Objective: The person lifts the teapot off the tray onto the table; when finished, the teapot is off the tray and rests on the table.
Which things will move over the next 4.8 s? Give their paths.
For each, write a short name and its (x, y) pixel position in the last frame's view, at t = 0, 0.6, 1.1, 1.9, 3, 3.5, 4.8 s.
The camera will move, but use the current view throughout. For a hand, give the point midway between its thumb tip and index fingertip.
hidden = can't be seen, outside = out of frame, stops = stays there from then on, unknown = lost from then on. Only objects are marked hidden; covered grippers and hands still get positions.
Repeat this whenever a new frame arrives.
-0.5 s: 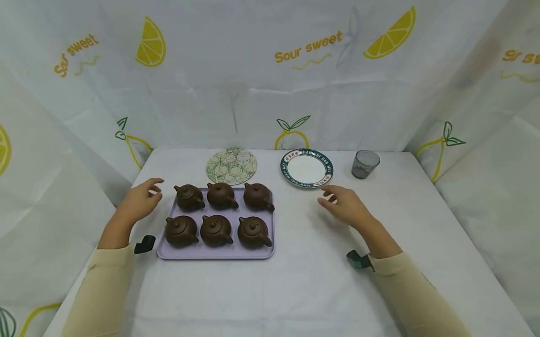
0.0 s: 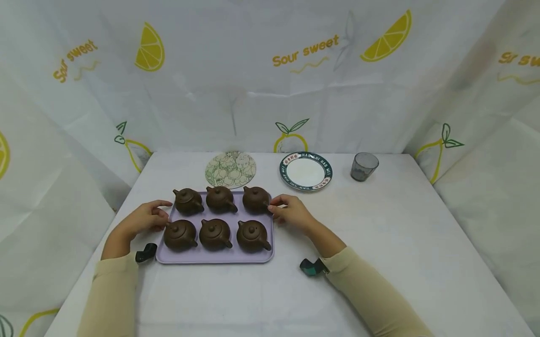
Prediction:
brown clay teapot: (256, 199) (257, 201) (276, 198) (295, 200) stops
brown clay teapot: (219, 198) (219, 198) (219, 198) (219, 198) (219, 198) (219, 199) (270, 184)
right hand: (276, 208) (279, 209) (300, 208) (318, 211) (249, 205) (238, 210) (296, 197)

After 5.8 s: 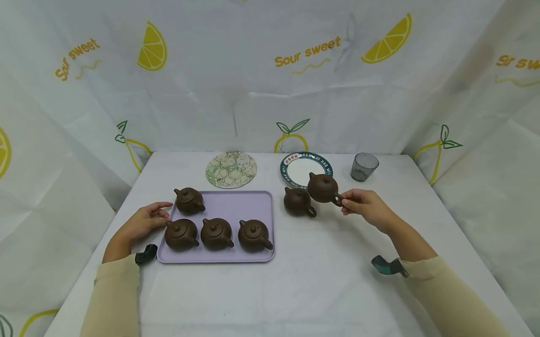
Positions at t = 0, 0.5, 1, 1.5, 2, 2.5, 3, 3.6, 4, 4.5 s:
brown clay teapot: (322, 188) (331, 197) stops
brown clay teapot: (253, 235) (253, 235) (253, 235) (253, 235) (253, 235) (253, 235) (253, 234) (259, 236) (279, 216) (322, 197)
right hand: (347, 203) (355, 211) (356, 213) (355, 202) (309, 203) (280, 229) (274, 248) (284, 240) (306, 222) (349, 203)

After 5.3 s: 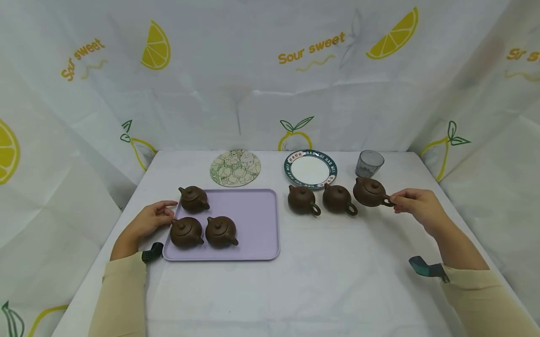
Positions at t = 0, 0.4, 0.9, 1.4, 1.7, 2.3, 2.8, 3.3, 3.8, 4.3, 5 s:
brown clay teapot: (220, 232) (220, 232) (220, 232) (220, 232) (220, 232) (220, 232) (220, 232) (222, 234) (246, 223) (273, 228) (298, 232)
right hand: (399, 200) (400, 207) (396, 209) (370, 198) (327, 204) (259, 233) (237, 243) (245, 237) (269, 230) (297, 237) (321, 244)

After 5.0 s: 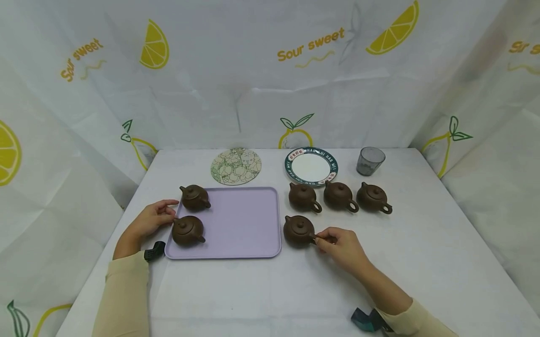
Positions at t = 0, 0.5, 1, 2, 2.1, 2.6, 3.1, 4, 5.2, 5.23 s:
brown clay teapot: (195, 198) (195, 198) (195, 198) (194, 197) (193, 197) (201, 196) (225, 191) (299, 198) (335, 229) (336, 229)
right hand: (323, 242) (323, 243) (302, 218) (210, 203) (209, 204) (216, 202) (246, 198) (325, 208) (361, 238) (361, 239)

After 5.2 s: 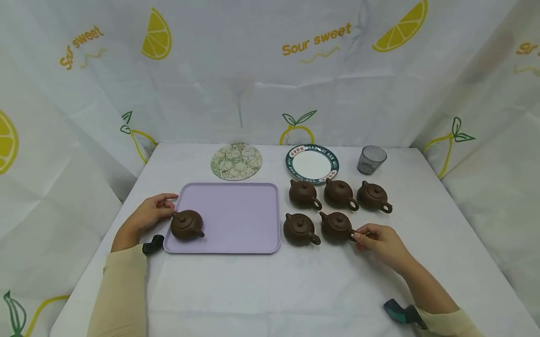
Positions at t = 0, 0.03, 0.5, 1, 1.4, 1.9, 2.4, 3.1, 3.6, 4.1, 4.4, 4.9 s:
brown clay teapot: (186, 225) (186, 225) (186, 225) (186, 225) (186, 225) (186, 226) (191, 228) (231, 209) (268, 206) (293, 207) (312, 205) (344, 208)
right hand: (361, 237) (361, 238) (364, 241) (308, 214) (231, 233) (202, 236) (211, 233) (253, 216) (291, 214) (319, 216) (339, 214) (373, 215)

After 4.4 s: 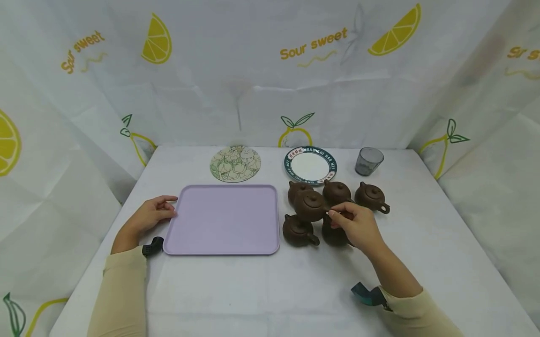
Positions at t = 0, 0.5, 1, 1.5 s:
brown clay teapot: (310, 206) (342, 209) (363, 212) (375, 225)
right hand: (337, 214) (370, 216) (394, 222) (404, 236)

